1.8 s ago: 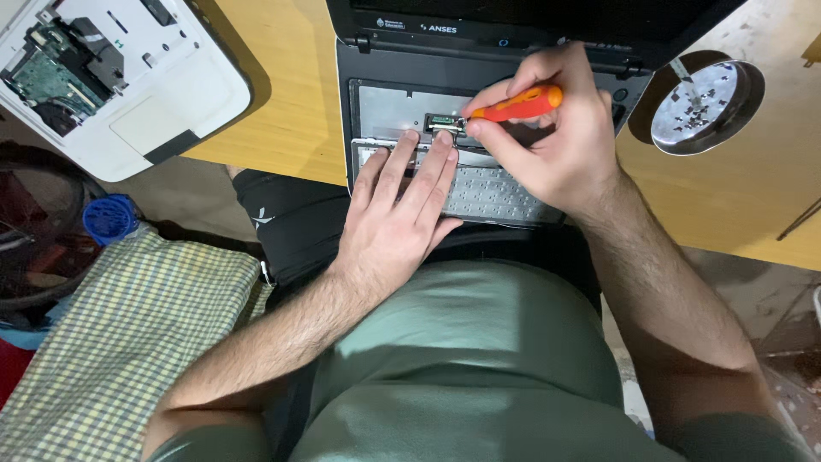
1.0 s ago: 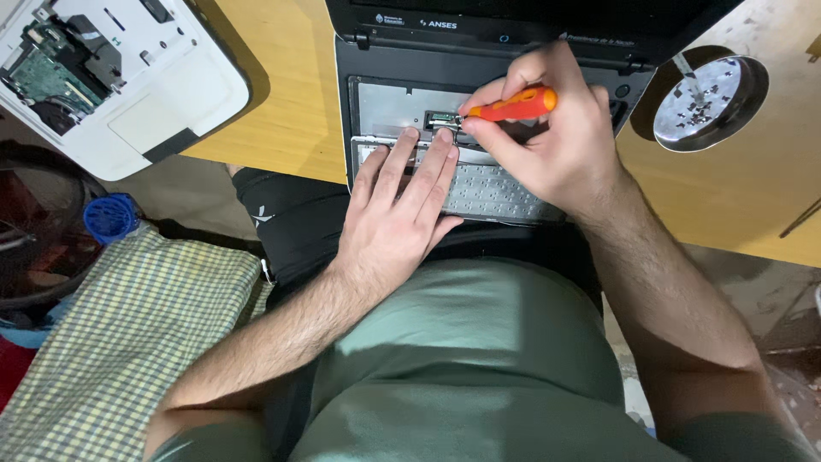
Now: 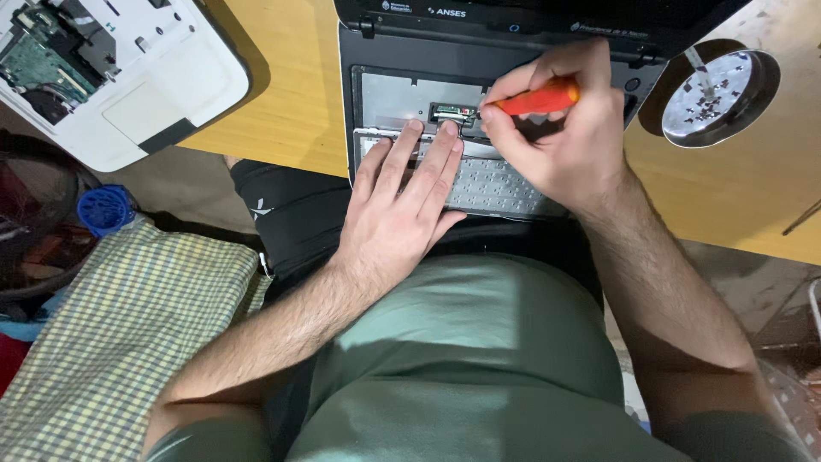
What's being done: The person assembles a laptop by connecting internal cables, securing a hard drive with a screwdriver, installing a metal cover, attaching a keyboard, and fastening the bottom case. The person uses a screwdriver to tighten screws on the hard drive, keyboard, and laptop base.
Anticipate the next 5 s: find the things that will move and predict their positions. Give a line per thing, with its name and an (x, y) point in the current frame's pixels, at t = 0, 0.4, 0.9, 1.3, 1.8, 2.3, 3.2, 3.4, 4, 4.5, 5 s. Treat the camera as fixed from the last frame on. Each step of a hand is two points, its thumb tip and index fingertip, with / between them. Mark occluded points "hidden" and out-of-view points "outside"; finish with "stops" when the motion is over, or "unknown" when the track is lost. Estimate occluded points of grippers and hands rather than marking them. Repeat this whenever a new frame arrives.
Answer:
orange-handled screwdriver: (526, 101) (506, 102) (519, 93) (727, 199) (744, 177) stops
black laptop keyboard with silver back: (468, 175) (468, 175) (467, 171) (486, 160) (470, 152) (489, 142) (485, 103) stops
left hand: (465, 212)/(457, 144) (462, 210)/(455, 144) (466, 210)/(461, 141) (469, 207)/(484, 140) (456, 205)/(460, 153) (468, 205)/(459, 158) (405, 146)/(425, 73) (378, 151)/(405, 75) (422, 160)/(417, 111) (431, 173)/(420, 107) (428, 173)/(408, 99)
right hand: (486, 107)/(542, 82) (460, 109)/(519, 88) (467, 110)/(536, 78) (686, 201)/(748, 160) (702, 192)/(773, 187) (577, 175)/(577, 173) (581, 144)/(621, 80) (580, 145)/(611, 85) (540, 159)/(569, 115) (513, 180)/(566, 121) (517, 193)/(564, 123)

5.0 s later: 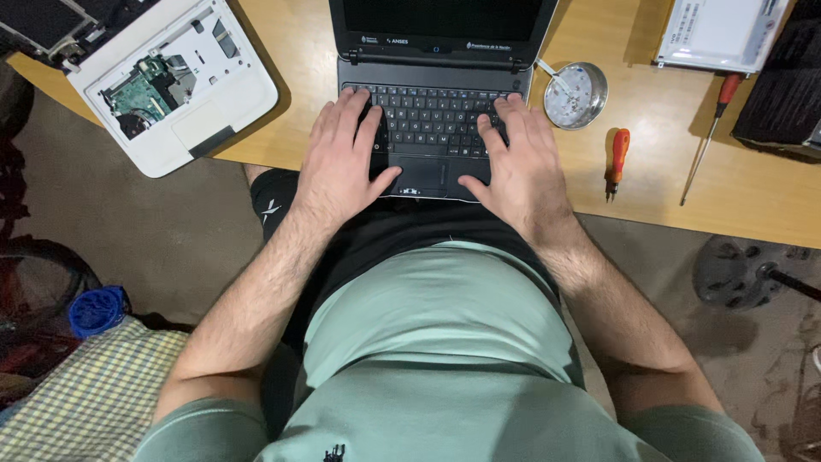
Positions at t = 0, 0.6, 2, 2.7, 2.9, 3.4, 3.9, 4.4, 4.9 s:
left hand: (397, 171)/(378, 108) (417, 157)/(407, 107) (435, 174)/(431, 115) (427, 202)/(429, 126) (427, 198)/(424, 127) (395, 202)/(366, 129) (336, 153)/(340, 153) (329, 149)/(337, 152) (352, 55)/(354, 8)
right hand: (463, 181)/(481, 122) (462, 182)/(481, 121) (423, 212)/(435, 121) (427, 199)/(443, 120) (438, 198)/(471, 126) (474, 204)/(488, 151) (501, 192)/(521, 171) (521, 164)/(518, 170) (498, 177)/(516, 167)

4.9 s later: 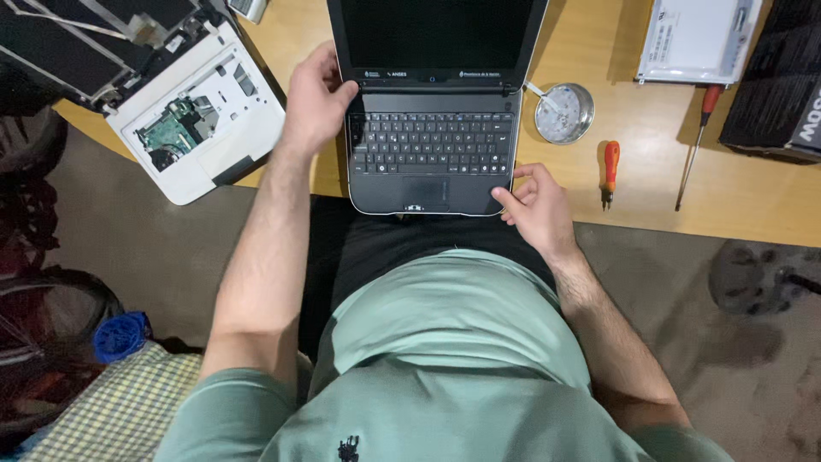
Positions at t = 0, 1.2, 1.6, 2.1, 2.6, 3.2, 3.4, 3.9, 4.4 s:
white and black laptop with lid sticker: (431, 130) (432, 137) (431, 141) (430, 149) (428, 150) (380, 162) (380, 149) (415, 153) (419, 139)
left hand: (355, 87)/(355, 46) (349, 89)/(342, 84) (305, 139)/(351, 109) (386, 203)/(374, 143) (394, 214)/(349, 142) (277, 142)/(356, 114) (327, 158)/(304, 130) (382, 166)/(326, 125) (415, 160)/(401, 114)
right hand: (495, 190)/(512, 180) (494, 189)/(513, 175) (532, 170)/(511, 181) (514, 163)/(522, 138) (489, 175)/(507, 141) (425, 205)/(429, 150) (448, 205)/(456, 156) (485, 217)/(495, 181) (616, 169)/(648, 149)

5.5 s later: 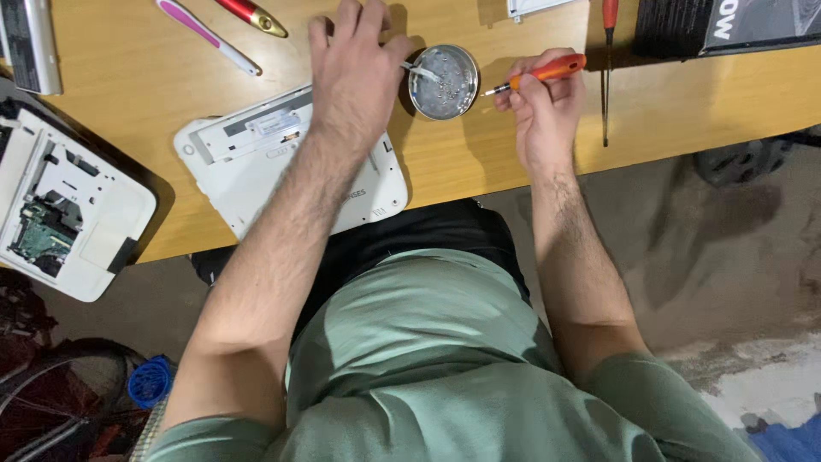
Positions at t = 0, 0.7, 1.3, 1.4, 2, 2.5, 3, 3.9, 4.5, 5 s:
orange-handled screwdriver: (539, 74) (508, 80) (508, 79) (506, 80) (502, 82) (514, 73) (514, 65) (521, 64) (522, 68) (350, 146)
thin white ribbon cable: (416, 69) (388, 32) stops
tiny metal screw: hidden hidden hidden hidden hidden hidden hidden (466, 78) (377, 129) (301, 173)
left hand: (402, 74)/(411, 43) (360, 139)/(357, 131) (352, 168)/(343, 151) (352, 167)/(343, 151) (352, 168)/(343, 149) (352, 169)/(342, 151) (408, 141)/(397, 120) (465, 93)/(461, 68) (445, 108)/(430, 95) (298, 168)/(283, 176)
right hand: (518, 78)/(535, 70) (483, 79)/(502, 72) (482, 75)/(501, 75) (482, 76)/(500, 75) (478, 78)/(498, 74) (490, 68)/(511, 69) (494, 60)/(518, 58) (503, 55)/(526, 60) (504, 62)/(518, 59) (326, 159)/(340, 142)

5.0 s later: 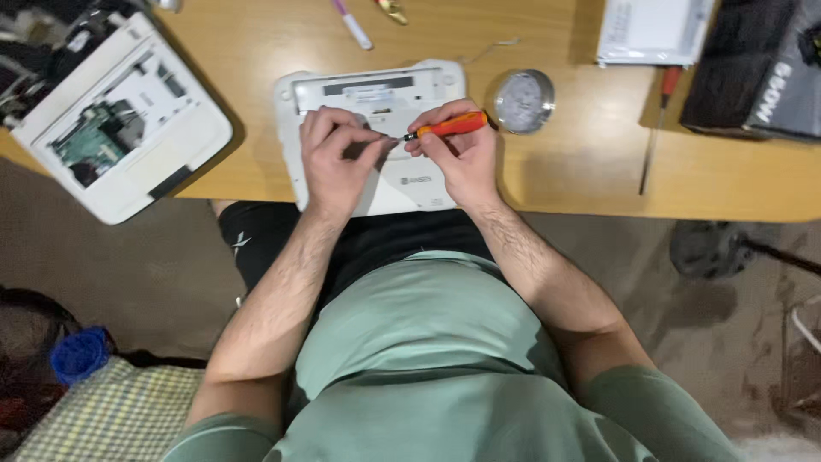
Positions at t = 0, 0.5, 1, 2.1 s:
orange-handled screwdriver: (444, 128) (427, 124) (430, 125) (438, 124)
right hand: (422, 133)/(437, 122) (406, 127)/(422, 117) (406, 127)/(422, 119) (413, 123)/(430, 115)

